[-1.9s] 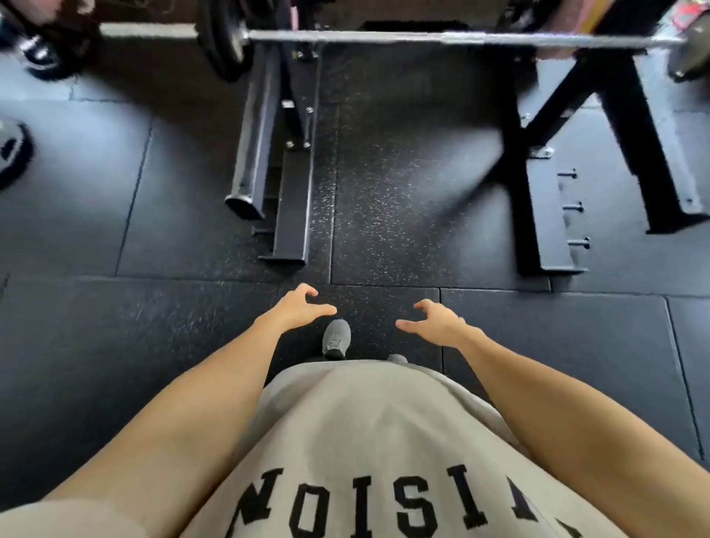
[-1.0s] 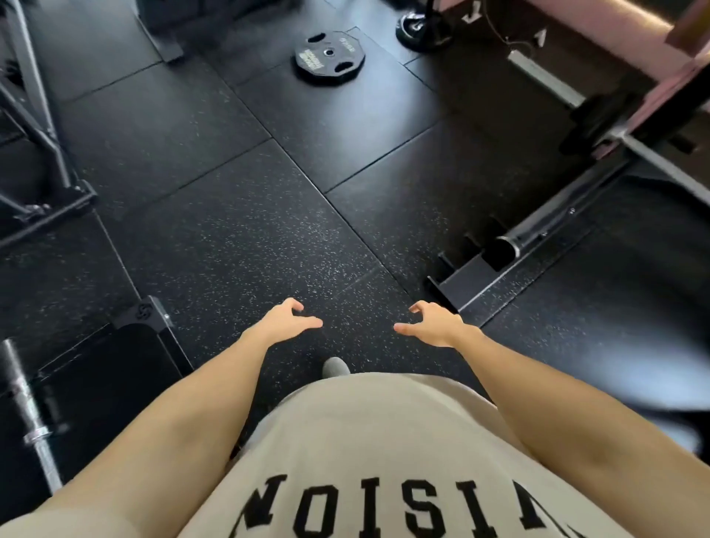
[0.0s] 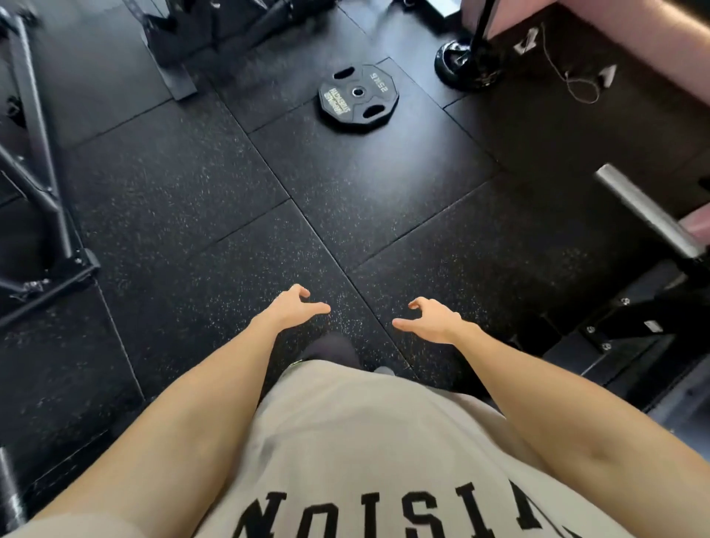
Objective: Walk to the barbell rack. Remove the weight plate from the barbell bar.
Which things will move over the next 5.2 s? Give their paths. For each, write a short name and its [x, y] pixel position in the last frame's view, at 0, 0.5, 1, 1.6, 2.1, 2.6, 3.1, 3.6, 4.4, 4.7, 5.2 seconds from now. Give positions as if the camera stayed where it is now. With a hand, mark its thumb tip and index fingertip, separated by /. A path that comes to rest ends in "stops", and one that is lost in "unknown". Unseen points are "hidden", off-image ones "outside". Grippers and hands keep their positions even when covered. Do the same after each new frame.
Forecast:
left hand: [330, 301]/[309, 291] [335, 144]/[320, 146] [371, 42]/[357, 49] outside outside [548, 5]/[563, 21] [619, 24]/[638, 44] outside outside outside outside
right hand: [393, 314]/[411, 303] [389, 157]/[408, 162] [414, 62]/[428, 73] outside/[484, 7] outside/[524, 14] [519, 28]/[514, 64] [597, 31]/[584, 77] outside [698, 259]/[705, 268] [696, 262]/[704, 271] [701, 264]/[696, 274]

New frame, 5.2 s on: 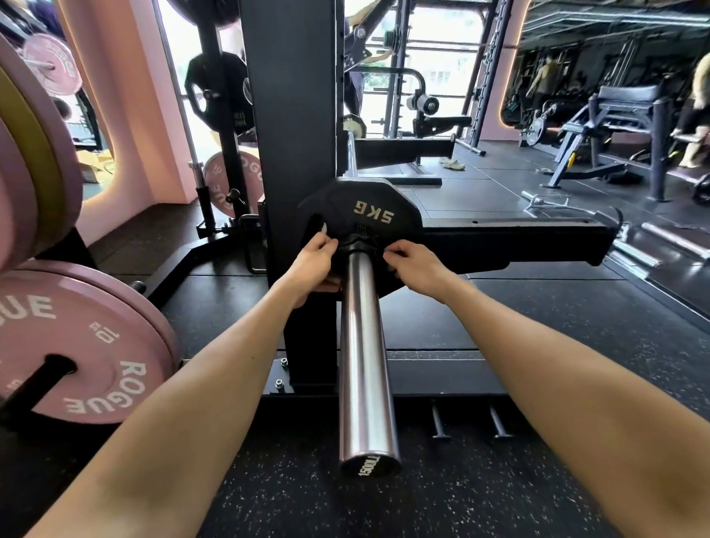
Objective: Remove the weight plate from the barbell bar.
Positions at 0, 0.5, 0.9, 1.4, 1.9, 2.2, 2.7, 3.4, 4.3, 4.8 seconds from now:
black barbell collar clamp: [358, 245] [355, 245] [357, 246] [363, 246] [363, 268] [369, 313] [377, 446] [483, 418] [498, 196] [490, 211]
left hand: [335, 239]/[337, 252] [348, 223]/[335, 235] [358, 227]/[338, 241] [350, 232]/[339, 246] [352, 248]/[335, 266] [357, 295]/[336, 306] [367, 409]/[358, 403] [511, 377]/[483, 404] [498, 217]/[481, 197] [490, 226]/[469, 206]
right hand: [384, 246]/[382, 254] [356, 223]/[382, 255] [361, 220]/[375, 254] [386, 234]/[387, 266] [401, 261]/[394, 292] [413, 308]/[406, 347] [444, 424]/[430, 477] [564, 362]/[561, 419] [536, 193]/[531, 198] [519, 209]/[516, 221]

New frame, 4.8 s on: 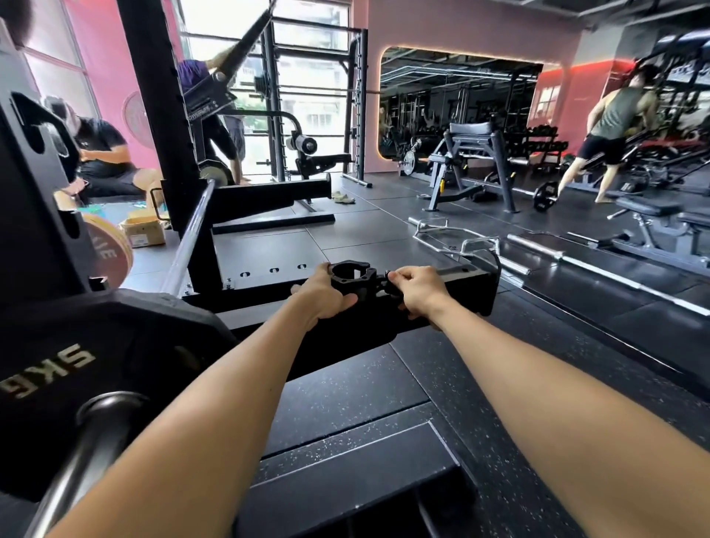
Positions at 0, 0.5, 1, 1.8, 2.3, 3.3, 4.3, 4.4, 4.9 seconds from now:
black 5 kg Hammer Strength plate: [105, 405] [105, 405] [105, 405] [107, 415] [139, 391] outside hidden hidden hidden
left hand: [358, 302]/[332, 273] [354, 317]/[300, 272] [323, 404]/[282, 337] outside [10, 446]/outside unknown
right hand: [389, 273]/[390, 286] [385, 279]/[401, 299] [382, 353]/[403, 339] [164, 379]/[212, 332] [207, 355]/[236, 327] outside unknown

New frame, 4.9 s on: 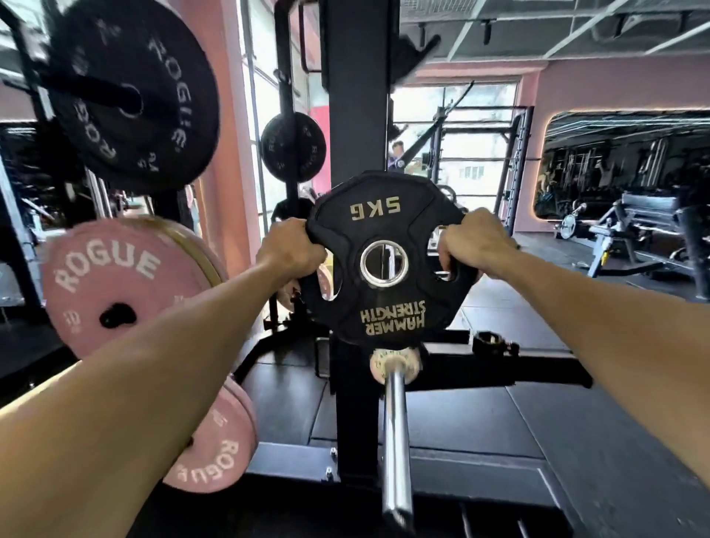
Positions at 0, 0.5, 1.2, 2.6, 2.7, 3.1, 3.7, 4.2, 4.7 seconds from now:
black 5 kg Hammer Strength plate: [384, 262] outside outside outside outside [30, 62] [96, 93] [122, 99] [130, 102]
left hand: [316, 250]/[317, 251] outside outside outside outside outside [52, 82]/[35, 64] [81, 89]/[70, 74] [92, 87]/[80, 71]
right hand: [444, 266]/[458, 266] outside outside outside outside [55, 55]/[56, 48] [117, 74]/[146, 77] [136, 76]/[175, 79] [146, 77]/[183, 82]

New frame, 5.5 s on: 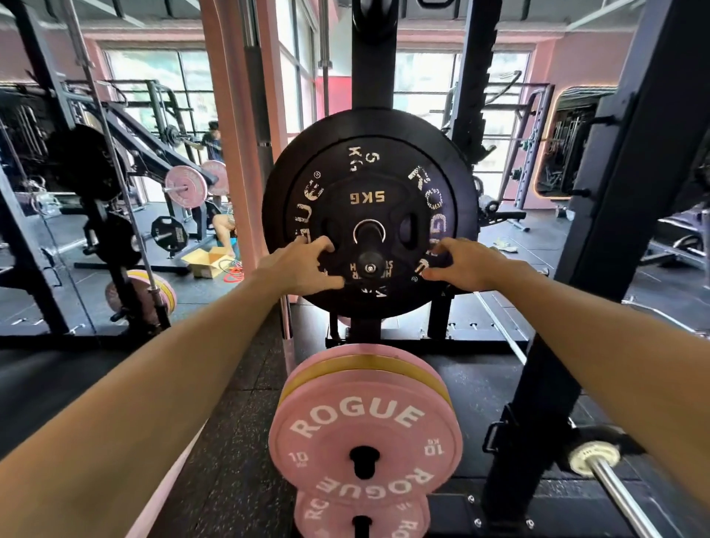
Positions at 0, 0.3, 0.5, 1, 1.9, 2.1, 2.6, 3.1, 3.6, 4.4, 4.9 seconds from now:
small white Rogue 0.5 kg plate: [593, 458] [593, 458] [593, 458] [593, 458] [593, 458] [593, 458] [593, 458] [593, 458] [594, 460] [636, 519] outside
left hand: [350, 283]/[334, 251] [409, 274]/[384, 243] [462, 277]/[428, 247] [706, 308]/[624, 267] outside outside outside/[702, 457] [653, 505]/[614, 471] [584, 466]/[569, 452] [617, 522]/[626, 528] outside
right hand: [423, 273]/[437, 253] [484, 264]/[495, 247] [551, 263]/[553, 243] outside outside outside outside [686, 497]/[671, 470] [622, 458]/[616, 445] [658, 516]/[660, 520] outside

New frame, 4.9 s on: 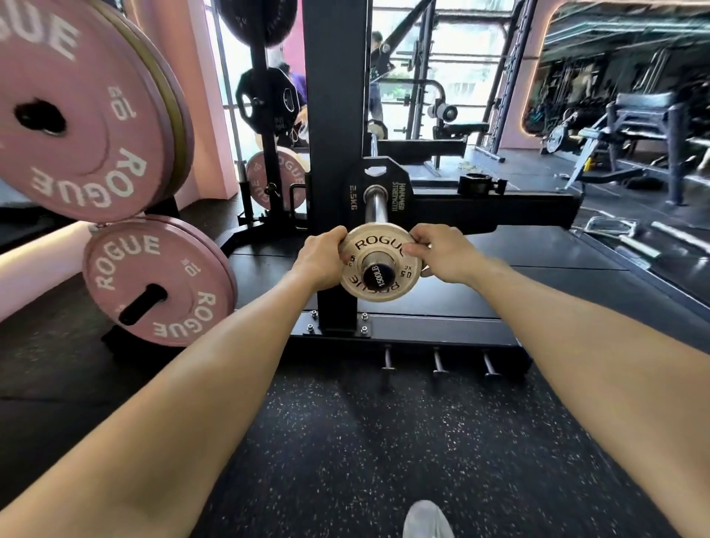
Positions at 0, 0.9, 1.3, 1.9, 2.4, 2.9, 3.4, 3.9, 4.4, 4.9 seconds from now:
small white Rogue 0.5 kg plate: [379, 262] outside outside hidden hidden hidden hidden outside outside outside
left hand: [339, 256]/[342, 255] outside outside unknown
right hand: [405, 244]/[409, 251] outside outside unknown

